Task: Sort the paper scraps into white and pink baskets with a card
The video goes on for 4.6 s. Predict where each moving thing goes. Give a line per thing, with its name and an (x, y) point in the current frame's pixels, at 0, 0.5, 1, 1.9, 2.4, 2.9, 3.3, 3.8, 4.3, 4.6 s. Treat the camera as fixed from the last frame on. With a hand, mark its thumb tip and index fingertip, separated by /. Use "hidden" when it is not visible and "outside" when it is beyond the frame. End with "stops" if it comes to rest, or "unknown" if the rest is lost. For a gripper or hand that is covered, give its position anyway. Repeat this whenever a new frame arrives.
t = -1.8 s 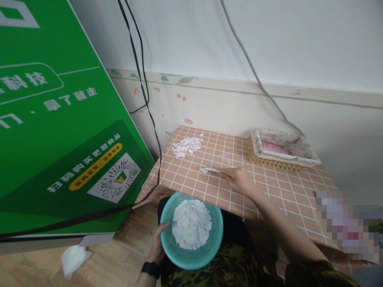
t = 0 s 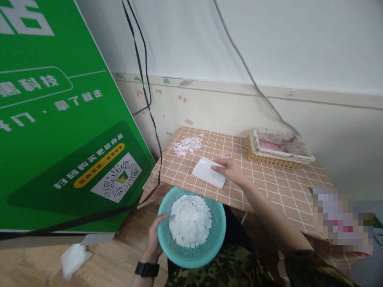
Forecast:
teal plastic basket: (191, 227) (193, 228) (199, 231) (199, 229) (198, 228) stops
white card: (208, 172) (209, 162) (220, 160) (217, 156) (198, 152) (201, 148) stops
left hand: (168, 215)/(171, 216) (170, 217)/(174, 216) (176, 219)/(180, 219) (177, 219)/(182, 218) (175, 219)/(180, 218) stops
right hand: (213, 168)/(210, 166) (212, 157)/(210, 155) (224, 156)/(223, 153) (222, 152)/(221, 152) (203, 149)/(199, 147) (206, 146)/(201, 146) stops

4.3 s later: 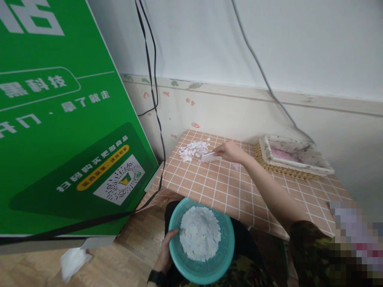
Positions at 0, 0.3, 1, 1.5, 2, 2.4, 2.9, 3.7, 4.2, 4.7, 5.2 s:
white card: (211, 157) (210, 156) (208, 158) (206, 158) (206, 160) (206, 162) (210, 158) (205, 163) (195, 175) (240, 168) (237, 149)
right hand: (216, 153)/(211, 154) (216, 153)/(211, 153) (213, 154)/(209, 153) (212, 156)/(207, 155) (212, 157)/(207, 157) (211, 158)/(206, 158) (216, 155)/(214, 158) (213, 164)/(208, 161) (203, 175)/(199, 169) (245, 164)/(244, 160) (244, 152)/(241, 148)

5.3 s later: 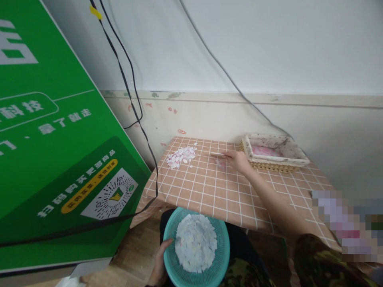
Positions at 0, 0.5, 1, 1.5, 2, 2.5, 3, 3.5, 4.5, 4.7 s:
teal plastic basket: (196, 248) (198, 244) (197, 245) (202, 246) (208, 246) stops
white card: (219, 155) (209, 152) (200, 152) (199, 153) (202, 154) stops
left hand: (172, 238)/(177, 237) (173, 237)/(178, 237) (171, 238)/(177, 238) (176, 236)/(182, 236) (181, 234)/(187, 233) stops
right hand: (225, 156)/(222, 153) (215, 150)/(211, 149) (204, 150)/(200, 150) (205, 150)/(200, 149) (206, 150)/(202, 149) (208, 150)/(204, 149) (207, 151)/(203, 151) stops

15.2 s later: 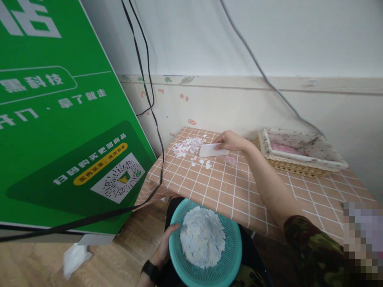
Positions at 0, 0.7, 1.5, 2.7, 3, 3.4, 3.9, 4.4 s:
white card: (213, 150) (214, 153) (205, 150) (206, 154) (205, 154) (199, 152) (203, 152) (204, 151)
right hand: (217, 149)/(213, 148) (218, 150)/(214, 149) (210, 148)/(205, 147) (212, 150)/(208, 152) (211, 149)/(208, 153) (205, 149)/(202, 151) (209, 148)/(207, 150) (211, 148)/(208, 149)

